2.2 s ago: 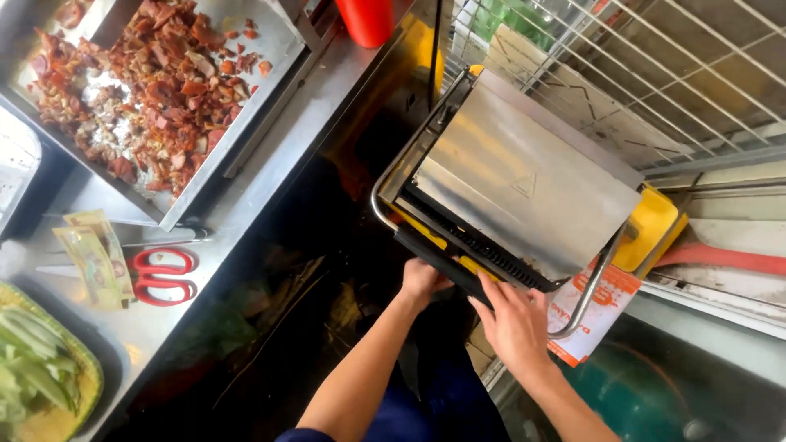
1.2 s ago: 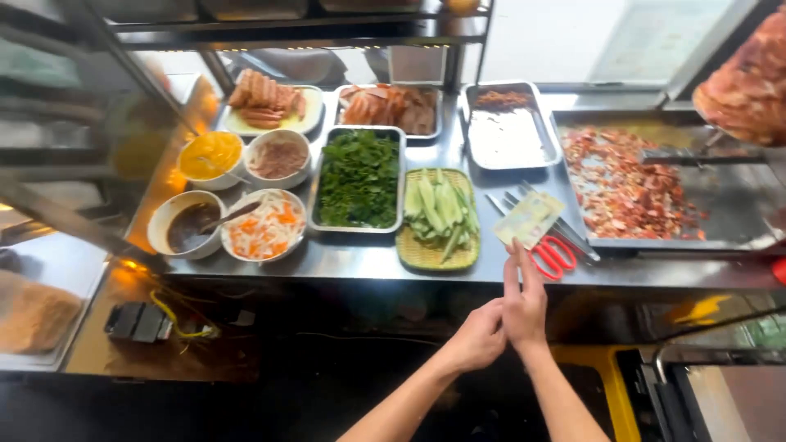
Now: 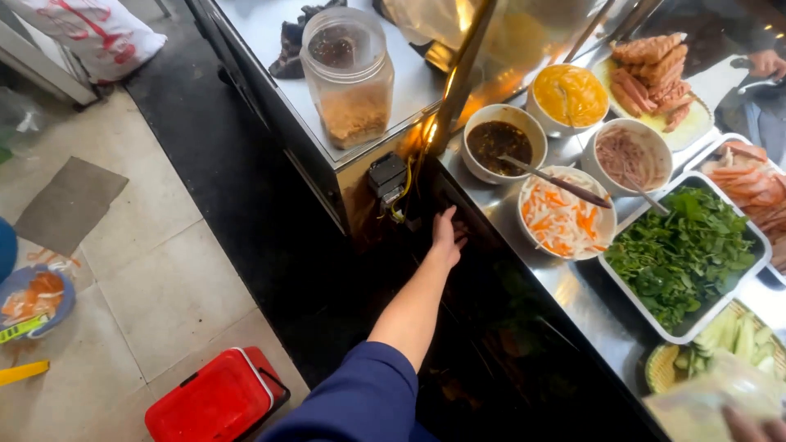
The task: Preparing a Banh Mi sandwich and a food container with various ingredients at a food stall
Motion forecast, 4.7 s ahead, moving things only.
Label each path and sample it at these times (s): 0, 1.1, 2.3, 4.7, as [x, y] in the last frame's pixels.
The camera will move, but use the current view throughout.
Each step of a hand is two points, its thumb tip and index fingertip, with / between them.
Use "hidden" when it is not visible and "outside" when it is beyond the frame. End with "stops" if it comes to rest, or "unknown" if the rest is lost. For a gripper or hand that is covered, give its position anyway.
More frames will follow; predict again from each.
right hand: [695, 373]/[694, 390] [272, 164]/[264, 165] outside outside

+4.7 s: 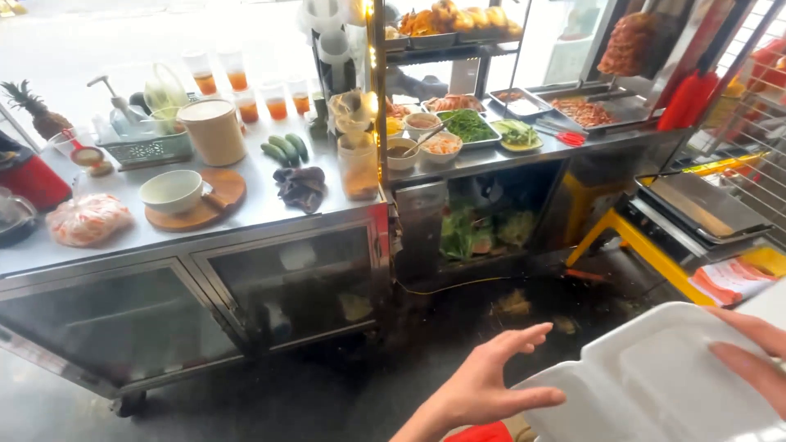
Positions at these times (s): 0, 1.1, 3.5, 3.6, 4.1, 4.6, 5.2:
white foam clamshell box: [651, 387] [521, 150] [561, 126] stops
red-handled scissors: [562, 136] [562, 136] hidden [615, 134] [594, 124] [589, 108] [581, 117]
cucumber strip: hidden hidden [518, 126] [518, 124] [518, 117] [562, 109] [557, 119]
left hand: [556, 400]/[549, 328] [503, 142]/[506, 149] [524, 130]/[514, 131] [522, 129]/[514, 130] [519, 119]/[511, 124] [554, 109]/[549, 111] [553, 119]/[547, 121]
right hand: [714, 347]/[698, 310] [575, 138]/[571, 138] unknown

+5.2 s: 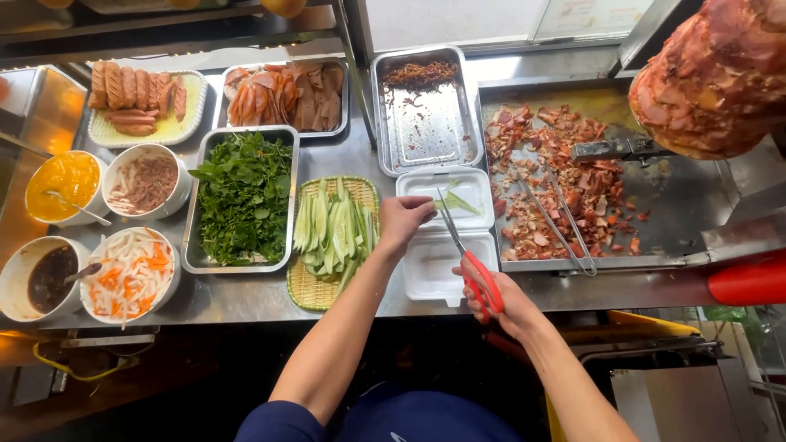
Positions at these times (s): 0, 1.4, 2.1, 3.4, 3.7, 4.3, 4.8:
white foam clamshell box: [448, 233] [261, 330] [129, 387] [103, 349] [77, 369] [131, 319] [197, 239]
red-handled scissors: [467, 258] hidden hidden hidden hidden [526, 236] [526, 236]
metal tongs: [560, 223] [393, 201] [133, 313] [106, 322] [126, 294] [296, 168] [318, 127]
cucumber strip: [454, 201] [249, 288] [104, 356] [88, 318] [58, 335] [116, 274] [181, 203]
portion of pickled carrot and daikon: hidden hidden [67, 309] [98, 310] [65, 334] [121, 276] [182, 204]
left hand: [439, 205]/[432, 197] [204, 337]/[200, 320] [71, 420]/[76, 396] [50, 358]/[64, 323] [13, 385]/[50, 352] [68, 310]/[108, 286] [137, 226]/[168, 214]
right hand: [466, 264]/[457, 275] [387, 251]/[396, 214] [143, 331]/[141, 306] [112, 359]/[110, 322] [127, 333]/[137, 297] [291, 190]/[311, 174] [313, 142]/[329, 132]

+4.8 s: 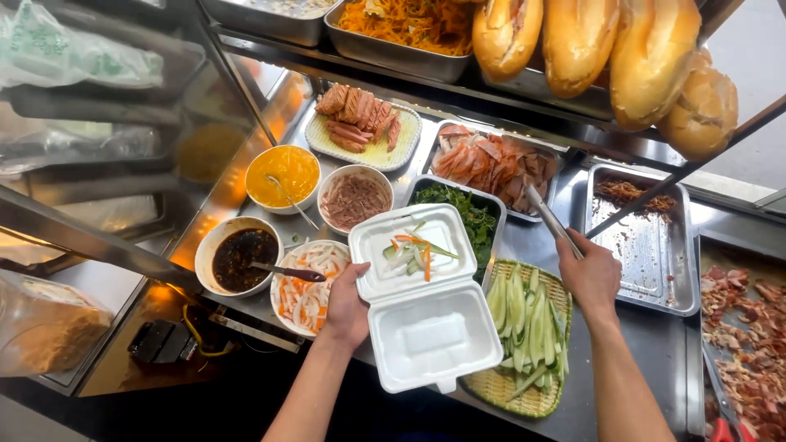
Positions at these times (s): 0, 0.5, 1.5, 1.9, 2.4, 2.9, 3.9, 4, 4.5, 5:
white foam clamshell box: [422, 295] [407, 252] [258, 246] [291, 247] [545, 387] [637, 426] [646, 436] stops
red-handled scissors: [725, 408] [725, 408] [725, 408] [725, 408] [725, 408] [725, 408] [725, 408] [725, 408] [719, 420] outside
metal tongs: [555, 223] [469, 198] [352, 132] [370, 158] [666, 390] outside outside outside outside outside
cucumber strip: [415, 250] [385, 222] [237, 214] [281, 213] [544, 343] hidden hidden hidden hidden hidden
portion of pickled carrot and daikon: [415, 252] [396, 221] [248, 213] [294, 215] [555, 353] [640, 411] [648, 408] [648, 408] [648, 408] hidden
slice of pork roll: [531, 187] [401, 208] [244, 199] [288, 200] [575, 349] [616, 373] [693, 418] stops
pink sausage strips: hidden hidden [330, 131] [339, 137] [563, 319] [660, 401] [636, 385] [637, 385] [639, 385] [656, 389]
left hand: [371, 259]/[393, 254] [347, 225]/[375, 216] [191, 227]/[227, 215] [238, 208]/[274, 201] [506, 316]/[507, 273] [596, 376]/[592, 339] [625, 387]/[608, 371] [624, 388]/[608, 371] [633, 390]/[606, 368] [648, 396]/[629, 380]
right hand: [555, 240]/[564, 232] [489, 225]/[498, 203] [372, 145]/[371, 130] [421, 188]/[414, 159] outside/[683, 382] outside outside outside outside outside

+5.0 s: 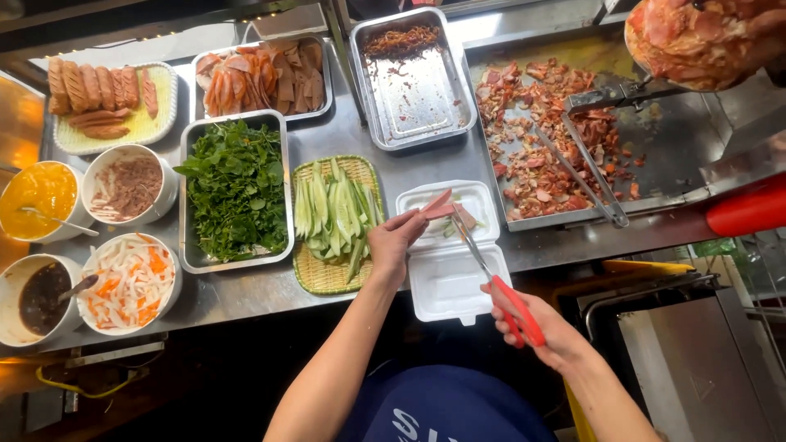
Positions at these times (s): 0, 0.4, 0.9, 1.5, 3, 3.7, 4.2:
white foam clamshell box: [453, 249] [453, 249] [453, 249] [453, 249] [266, 231] outside outside
red-handled scissors: [490, 277] [482, 265] [476, 277] [471, 272] hidden hidden hidden
metal tongs: [585, 172] [585, 172] [585, 172] [585, 172] hidden outside outside
slice of pork roll: [464, 217] [464, 217] [464, 217] [464, 217] [240, 203] outside outside
pink sausage strips: [436, 207] [441, 221] [441, 224] [444, 219] [228, 225] outside outside
left hand: [427, 218]/[420, 212] [433, 230]/[421, 223] [437, 229]/[423, 222] [437, 223]/[426, 217] [221, 259]/[220, 235] outside outside
right hand: [497, 290]/[481, 290] [479, 277]/[478, 289] [471, 287]/[473, 305] [472, 279]/[465, 296] unknown

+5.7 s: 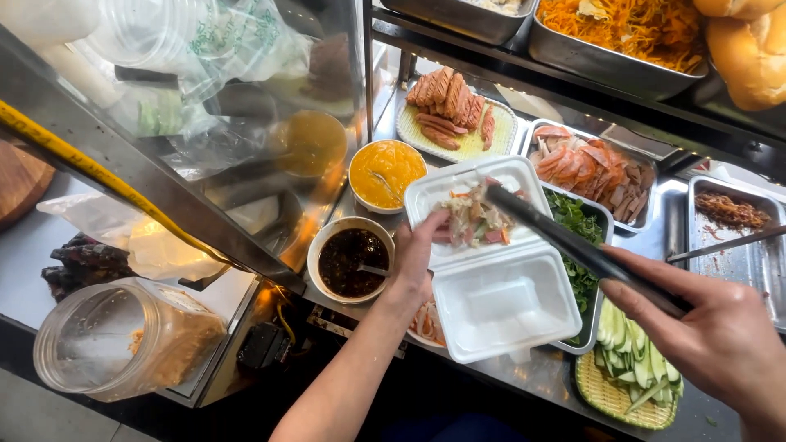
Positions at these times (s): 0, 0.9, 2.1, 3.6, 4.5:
white foam clamshell box: [491, 258] [490, 264] [484, 251] [533, 253] [575, 242]
metal tongs: [585, 249] [575, 283] outside [721, 65] outside
pink sausage strips: [461, 231] [458, 230] [448, 221] [483, 214] [526, 201]
clump of pale shredded meat: [472, 211] [477, 220] [476, 212] [526, 200] [571, 187]
left hand: [451, 211]/[448, 215] [455, 219]/[453, 210] [443, 206]/[447, 200] [462, 176]/[481, 173] [499, 162]/[544, 164]
right hand: [614, 293]/[615, 249] [607, 318]/[602, 277] [571, 6]/outside [732, 96]/[748, 57] outside

